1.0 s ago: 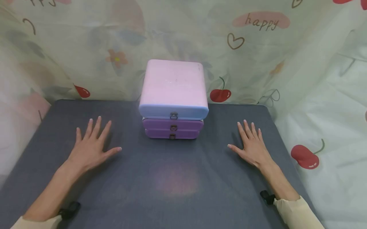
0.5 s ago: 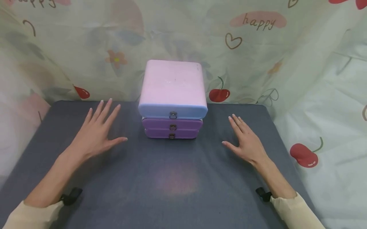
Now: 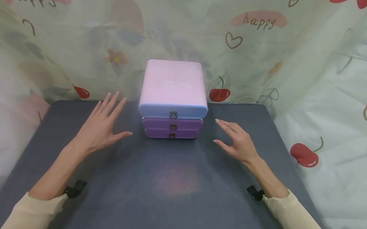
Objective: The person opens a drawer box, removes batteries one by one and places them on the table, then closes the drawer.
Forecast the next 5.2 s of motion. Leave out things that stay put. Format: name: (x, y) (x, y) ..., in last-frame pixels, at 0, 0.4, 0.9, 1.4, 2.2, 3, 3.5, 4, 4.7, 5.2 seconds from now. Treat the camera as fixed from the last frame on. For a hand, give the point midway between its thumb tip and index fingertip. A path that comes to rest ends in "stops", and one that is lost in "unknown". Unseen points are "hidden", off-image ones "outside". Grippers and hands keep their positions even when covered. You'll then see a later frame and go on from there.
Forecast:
blue plastic drawer: (173, 112) (173, 112) (173, 112) (173, 112) (173, 112) (174, 111) (173, 112) (173, 115) (172, 118) (172, 120)
left hand: (130, 117) (138, 113) (143, 110) (146, 98) (148, 94) (150, 91) stops
right hand: (215, 131) (204, 129) (193, 125) (185, 123) (176, 122) (168, 119) (169, 120) (169, 125) (169, 130) (169, 135)

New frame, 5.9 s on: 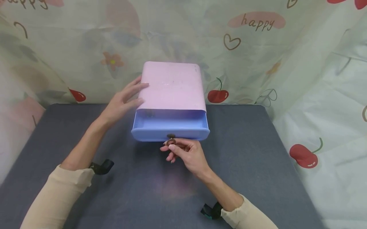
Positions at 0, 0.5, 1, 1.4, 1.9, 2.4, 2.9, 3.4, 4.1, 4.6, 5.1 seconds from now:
blue plastic drawer: (170, 126) (171, 128) (171, 130) (171, 132) (171, 134) stops
right hand: (168, 144) (168, 148) (169, 153) (168, 156) (169, 162) (168, 165) (169, 166) (170, 165) (171, 165) (173, 167) (180, 174)

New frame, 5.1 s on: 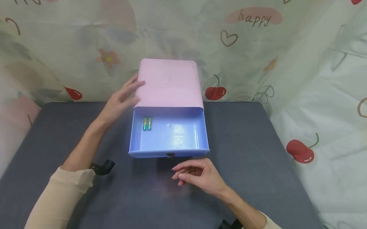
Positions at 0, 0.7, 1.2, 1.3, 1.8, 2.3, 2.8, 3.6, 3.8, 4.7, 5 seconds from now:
right hand: (178, 171) (178, 172) (173, 158) (172, 155) (170, 139) (165, 129) (158, 124) (153, 124) (153, 125) (151, 127) (151, 129)

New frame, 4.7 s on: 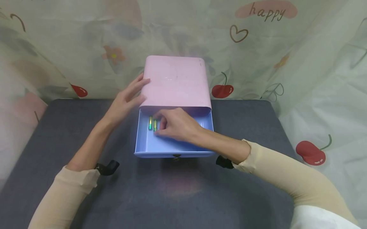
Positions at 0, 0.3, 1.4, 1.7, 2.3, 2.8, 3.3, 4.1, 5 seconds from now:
green and gold battery: (155, 126) (155, 127) (165, 125) (171, 125) (191, 121) (206, 118) (220, 115) (229, 117) (221, 126)
right hand: (157, 126) (157, 129) (166, 127) (173, 127) (192, 122) (206, 119) (219, 115) (227, 118) (220, 126)

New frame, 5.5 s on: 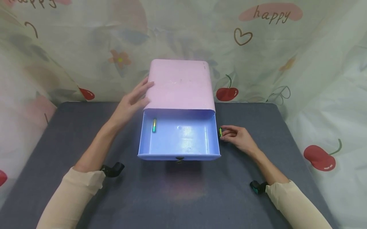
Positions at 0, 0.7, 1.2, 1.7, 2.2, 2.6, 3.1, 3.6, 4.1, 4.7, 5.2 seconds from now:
right hand: (219, 132) (218, 133) (217, 133) (218, 131) (219, 127) (223, 121) (223, 116) (216, 112) (204, 116) (180, 125) (167, 128)

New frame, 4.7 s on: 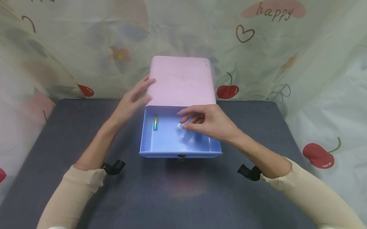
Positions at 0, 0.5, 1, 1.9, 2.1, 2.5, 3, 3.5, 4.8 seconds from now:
green and gold battery: (155, 123) (155, 123) (155, 123) (155, 127) (154, 128) (155, 128) (156, 129) (159, 128) (182, 119)
right hand: (182, 122) (168, 125) (162, 125) (159, 128) (157, 129) (157, 129) (157, 129) (160, 130) (183, 122)

